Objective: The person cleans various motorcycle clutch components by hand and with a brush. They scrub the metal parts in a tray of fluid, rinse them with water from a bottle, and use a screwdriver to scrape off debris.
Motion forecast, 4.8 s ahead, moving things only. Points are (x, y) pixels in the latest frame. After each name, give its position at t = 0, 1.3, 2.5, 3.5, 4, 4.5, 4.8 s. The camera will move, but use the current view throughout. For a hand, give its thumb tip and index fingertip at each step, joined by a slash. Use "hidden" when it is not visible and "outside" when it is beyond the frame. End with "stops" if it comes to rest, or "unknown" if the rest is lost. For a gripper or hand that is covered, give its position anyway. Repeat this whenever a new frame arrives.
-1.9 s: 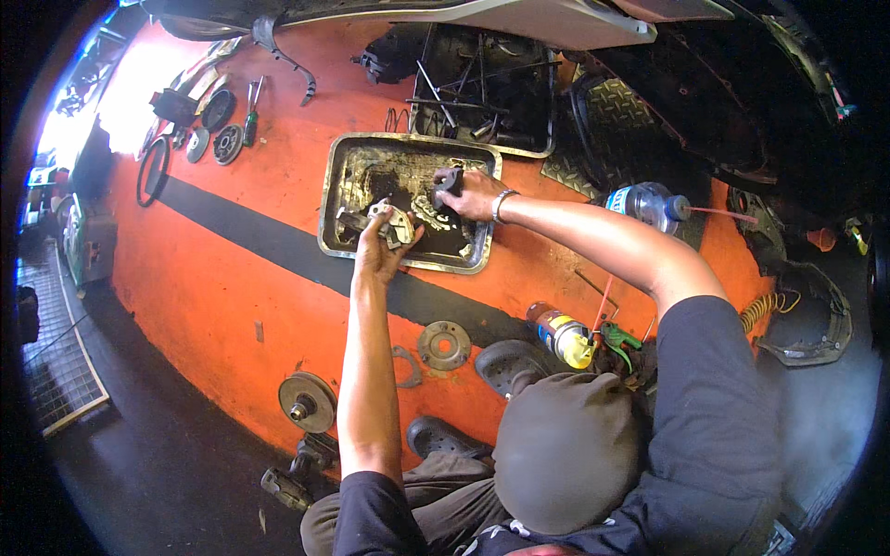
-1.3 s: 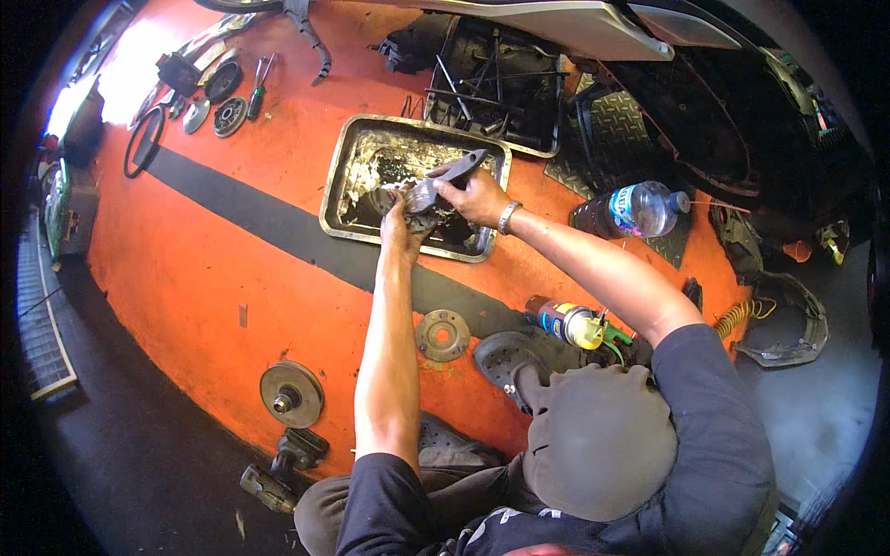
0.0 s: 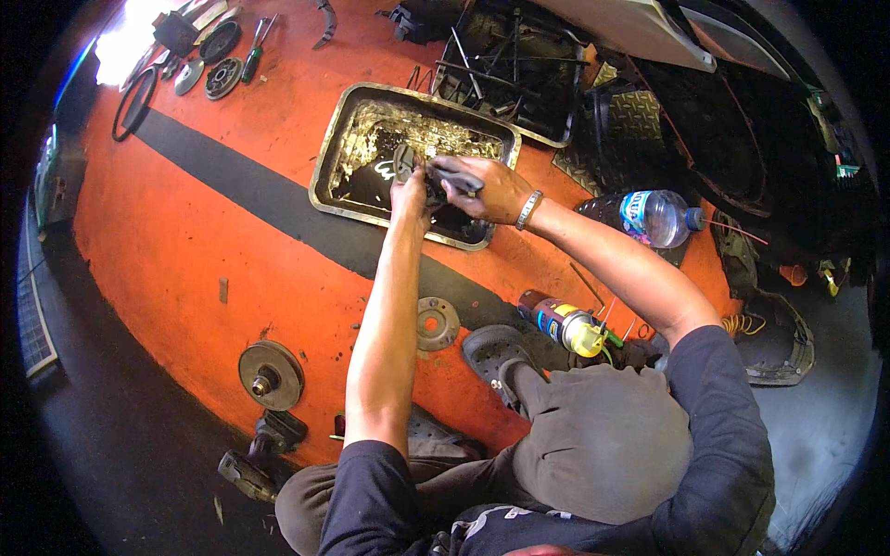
dark-handled cleaning brush: (453, 178) (456, 158) (422, 167) (430, 180) (430, 172) (459, 155) (407, 148)
curved metal clutch shoe: (413, 170) (396, 170) (383, 180) (396, 175) (394, 178) (387, 176) (390, 185)
left hand: (420, 163)/(418, 159) (411, 185)/(394, 155) (401, 194)/(375, 169) (392, 180)/(390, 184) (395, 183)/(395, 186) (396, 201)/(366, 182) (402, 203)/(378, 187)
right hand: (447, 196)/(435, 171) (449, 170)/(445, 156) (426, 172)/(421, 156) (429, 182)/(418, 162) (434, 173)/(427, 159) (443, 169)/(451, 166) (398, 163)/(396, 151)

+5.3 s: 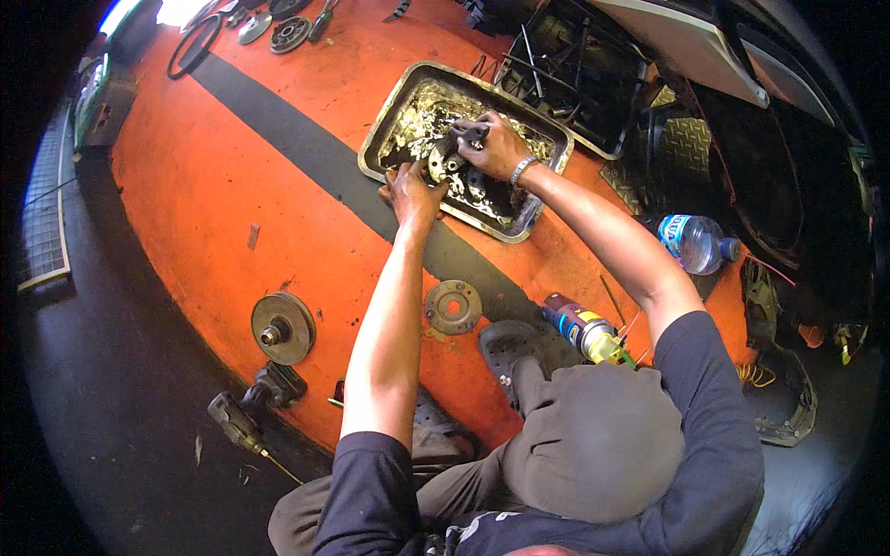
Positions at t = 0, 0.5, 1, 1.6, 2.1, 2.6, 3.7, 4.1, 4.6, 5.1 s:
dark-handled cleaning brush: (460, 136) (482, 165) (441, 151) (453, 142) (458, 141) (465, 149) (463, 130) (467, 131) (483, 120) (472, 113)
curved metal clutch shoe: (438, 163) (429, 152) (415, 163) (426, 156) (433, 161) (436, 163) (433, 152) (428, 156) (451, 146) (445, 143)
left hand: (445, 186)/(426, 165) (429, 167)/(414, 165) (417, 175)/(413, 168) (417, 181)/(413, 173) (421, 175)/(416, 169) (427, 169)/(420, 167) (437, 176)/(424, 167) (441, 160)/(428, 149) (457, 152)/(445, 138) (460, 151)/(438, 132)
right hand: (456, 155)/(454, 138) (474, 185)/(471, 170) (445, 160)/(443, 140) (446, 160)/(445, 143) (453, 155)/(448, 135) (466, 160)/(462, 138) (455, 145)/(452, 126) (464, 141)/(460, 122) (484, 122)/(485, 108) (473, 117)/(472, 101)

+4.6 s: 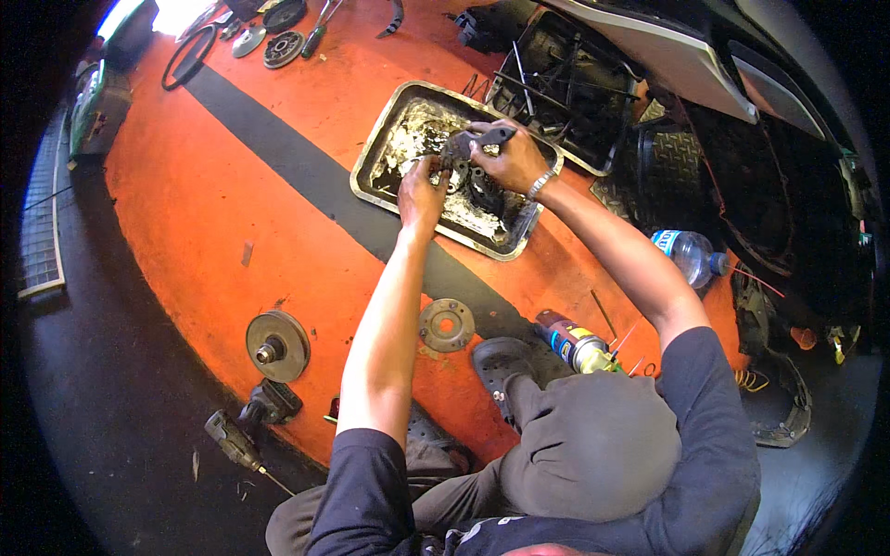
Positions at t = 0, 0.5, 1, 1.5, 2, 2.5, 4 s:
dark-handled cleaning brush: (474, 142) (463, 134) (466, 130) (447, 188) (439, 171) (420, 170) (455, 178)
curved metal clutch shoe: (442, 167) (438, 153) (446, 149) (416, 177) (425, 194) (415, 186) (433, 202)
left hand: (448, 173)/(436, 159) (451, 171)/(429, 152) (448, 176)/(430, 161) (415, 179)/(405, 182) (421, 201)/(405, 188) (430, 201)/(410, 185) (418, 186)/(410, 188)
right hand: (475, 143)/(476, 129) (464, 139)/(463, 122) (454, 141)/(459, 139) (447, 193)/(446, 181) (437, 177)/(436, 162) (436, 186)/(437, 172) (458, 180)/(452, 160)

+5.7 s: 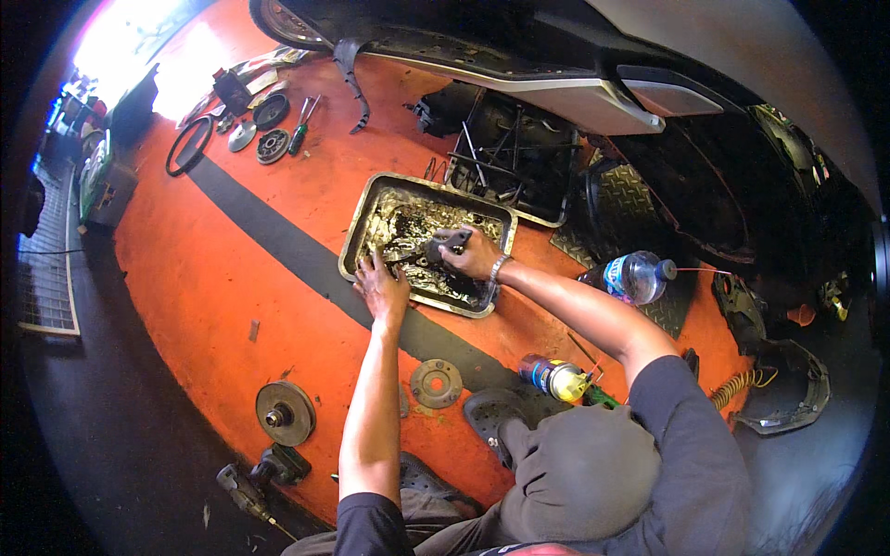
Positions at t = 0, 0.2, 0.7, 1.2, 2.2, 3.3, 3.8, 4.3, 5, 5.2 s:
dark-handled cleaning brush: (446, 245) (449, 231) (442, 247) (447, 226) (456, 237) (459, 256) (467, 256) (467, 261) (454, 239) (449, 258)
curved metal clutch shoe: (424, 275) (418, 265) (421, 264) (429, 258) (433, 258) (437, 257) (437, 254) (433, 256) (432, 253) (428, 265)
left hand: (398, 269)/(380, 252) (424, 269)/(409, 260) (427, 270)/(414, 261) (427, 269)/(419, 261) (435, 273)/(427, 251) (429, 274)/(429, 256) (428, 274)/(429, 254) (428, 275)/(421, 253) stops
right hand: (440, 251)/(435, 235) (441, 238)/(440, 227) (441, 256)/(434, 238) (445, 233)/(440, 216) (454, 245)/(447, 228) (463, 262)/(441, 245) (464, 259)/(449, 244) (458, 271)/(459, 260) (452, 250)/(446, 235) (453, 266)/(441, 249)

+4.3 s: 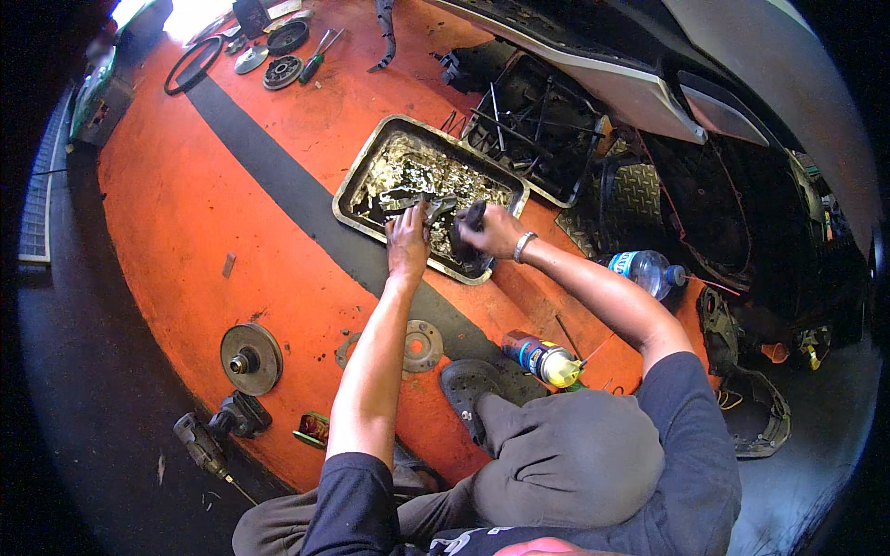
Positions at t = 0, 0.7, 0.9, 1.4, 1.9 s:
dark-handled cleaning brush: (470, 222) (460, 197) (453, 216) (457, 225) (465, 215)
right hand: (460, 230)/(461, 220) (457, 207)/(453, 191) (455, 224)/(446, 204) (457, 233)/(448, 211) (457, 229)/(451, 214)

